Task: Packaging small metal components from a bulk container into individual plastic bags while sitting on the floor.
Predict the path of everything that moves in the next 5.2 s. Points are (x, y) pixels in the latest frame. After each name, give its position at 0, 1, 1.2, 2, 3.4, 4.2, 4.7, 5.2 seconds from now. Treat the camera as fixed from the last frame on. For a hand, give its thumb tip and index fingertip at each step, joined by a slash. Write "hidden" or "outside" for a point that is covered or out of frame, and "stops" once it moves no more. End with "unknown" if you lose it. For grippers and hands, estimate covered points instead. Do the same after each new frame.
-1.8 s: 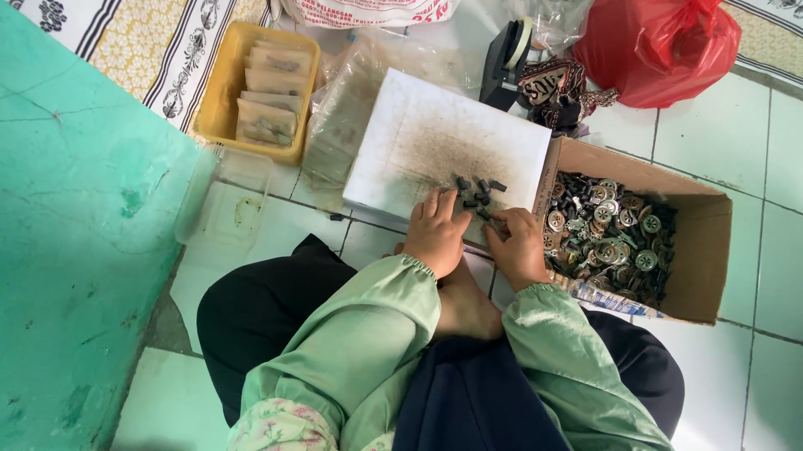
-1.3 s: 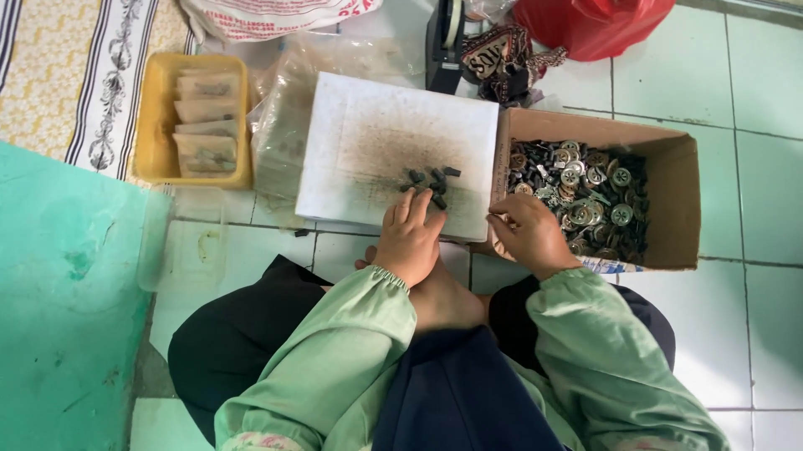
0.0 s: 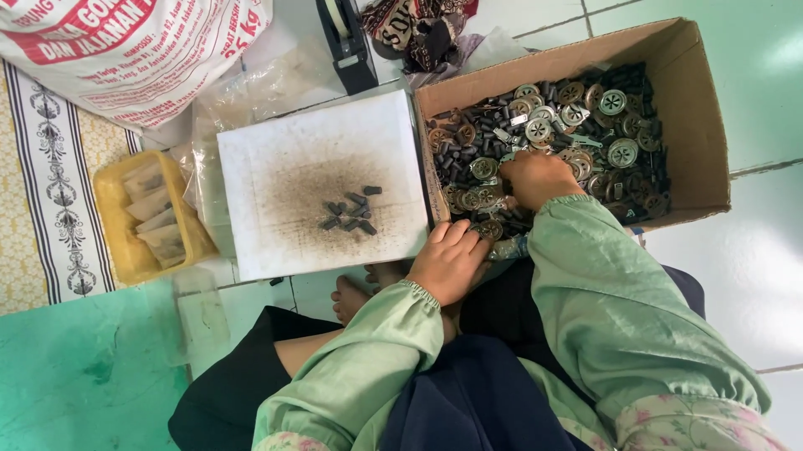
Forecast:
small dark metal piece: hidden (443, 253) (410, 228) hidden hidden hidden hidden hidden
small dark metal piece: hidden hidden hidden hidden (481, 170) (412, 251) (356, 203) hidden
left hand: (488, 261)/(487, 243) (399, 307)/(403, 285) (369, 267)/(369, 246) (415, 278)/(415, 255) (485, 203)/(479, 197) (368, 282)/(365, 259) (322, 242)/(325, 219) (337, 248)/(339, 215)
right hand: (514, 188)/(511, 177) (442, 259)/(438, 243) (410, 238)/(407, 221) (443, 259)/(434, 242) (489, 164)/(491, 156) (412, 260)/(409, 244) (359, 212)/(360, 200) (362, 233)/(359, 219)

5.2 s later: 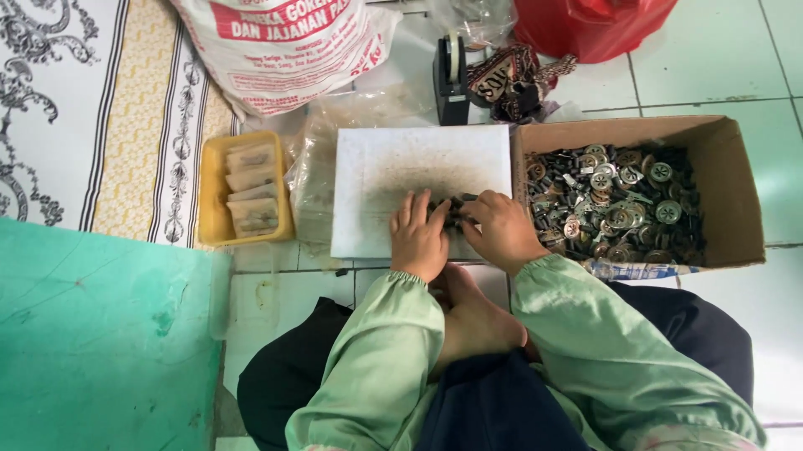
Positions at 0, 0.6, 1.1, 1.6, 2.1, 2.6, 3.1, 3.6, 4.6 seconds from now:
left hand: (440, 231)/(447, 204) (557, 236)/(555, 231) (540, 238)/(533, 228) (544, 235)/(544, 228) (541, 236)/(544, 230) (551, 232)/(552, 226) (555, 236)/(559, 221) (552, 234)/(558, 221) (564, 219)/(568, 206)
right hand: (466, 222)/(465, 210) (597, 211)/(593, 203) (583, 218)/(563, 210) (612, 204)/(601, 194) (655, 191)/(644, 182) (606, 210)/(586, 201) (706, 207)/(683, 196) (640, 211)/(636, 205) (587, 209)/(581, 205)

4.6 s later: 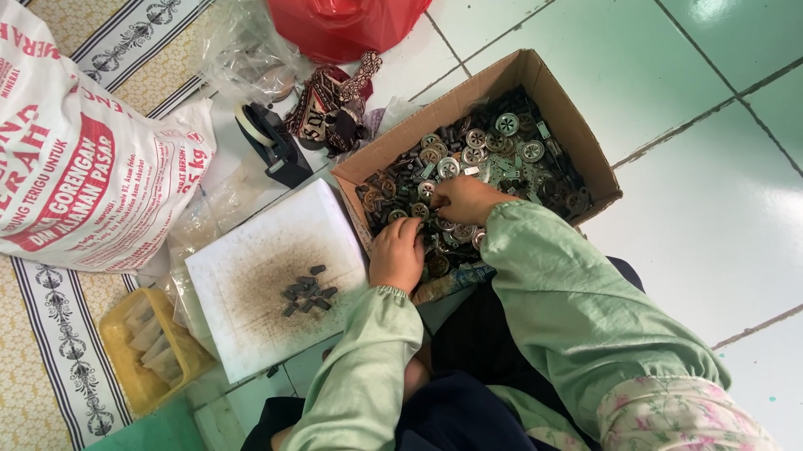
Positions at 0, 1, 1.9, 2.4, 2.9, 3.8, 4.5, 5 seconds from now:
left hand: (417, 238)/(417, 221) (421, 242)/(416, 232) (408, 249)/(414, 237) (408, 247)/(414, 236) (411, 247)/(415, 237) (413, 247)/(417, 239) (412, 247)/(417, 241) (410, 265)/(413, 255)
right hand: (439, 214)/(436, 207) (521, 184)/(514, 180) (456, 200)/(453, 183) (451, 190)/(446, 179) (455, 226)/(450, 208) (470, 208)/(470, 209) (485, 210)/(488, 208) (473, 223)/(473, 219)

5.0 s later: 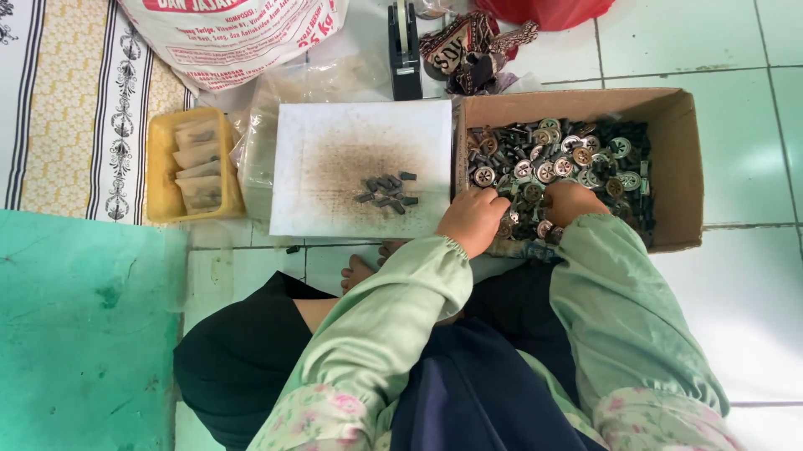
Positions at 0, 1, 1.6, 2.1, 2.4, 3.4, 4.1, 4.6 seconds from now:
small dark metal piece: hidden (435, 234) (385, 210) hidden hidden hidden hidden hidden
left hand: (494, 216)/(501, 209) (373, 250)/(368, 241) (371, 214)/(373, 207) (358, 221)/(348, 198) (364, 222)/(359, 200) stops
right hand: (553, 212)/(552, 210) (438, 232)/(430, 227) (389, 215)/(384, 205) (410, 217)/(413, 202) (408, 216)/(415, 194) (390, 222)/(402, 188) stops

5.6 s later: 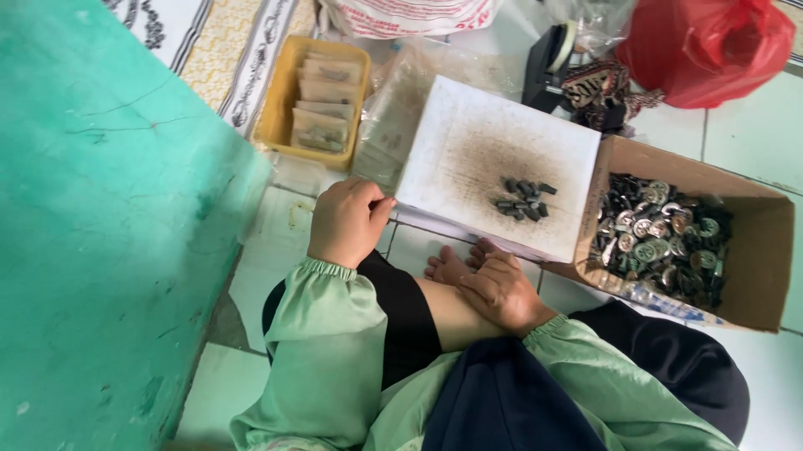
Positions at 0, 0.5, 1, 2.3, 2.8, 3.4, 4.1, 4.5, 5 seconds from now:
small clear plastic bag: hidden hidden hidden (489, 222) (517, 291) (543, 274) (603, 290) (543, 302) (565, 266)
left hand: (389, 202)/(378, 206) (354, 153)/(357, 153) (380, 169)/(375, 161) (457, 228)/(449, 229) (491, 287)/(483, 255) (538, 289)/(538, 246) (567, 300)/(575, 298) (514, 293)/(521, 288) (525, 254)/(560, 235)
right hand: (459, 281)/(462, 281) (405, 176)/(394, 174) (371, 148)/(389, 131) (523, 240)/(540, 223) (548, 289)/(544, 283) (569, 289)/(568, 283) (610, 311)/(613, 296) (574, 339)/(569, 316) (554, 197)/(552, 189)

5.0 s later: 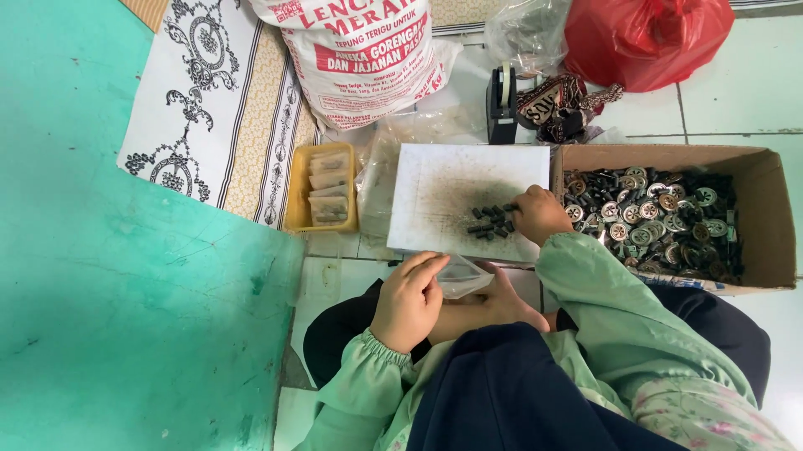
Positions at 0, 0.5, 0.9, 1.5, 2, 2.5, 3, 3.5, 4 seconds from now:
small clear plastic bag: (460, 277) (465, 270) (463, 232) (449, 205) (457, 208) (445, 206) (453, 207) (443, 194) (447, 206)
small dark metal piece: (511, 207) (467, 256) hidden hidden hidden hidden hidden hidden hidden
small dark metal piece: hidden hidden hidden hidden hidden (501, 232) (455, 198) hidden hidden
left hand: (432, 274)/(448, 256) (445, 260)/(461, 242) (431, 227)/(449, 209) (423, 200)/(435, 176) (429, 202)/(442, 178) (419, 199)/(431, 176) (429, 201)/(443, 178) (416, 190)/(427, 165) (420, 202)/(431, 177)
right hand: (516, 213)/(515, 206) (480, 254)/(472, 243) (520, 218)/(516, 211) (527, 219)/(521, 211) (497, 189)/(489, 180) (503, 240)/(501, 228) (472, 190)/(460, 186) (495, 229)/(492, 223) (484, 241)/(485, 227)

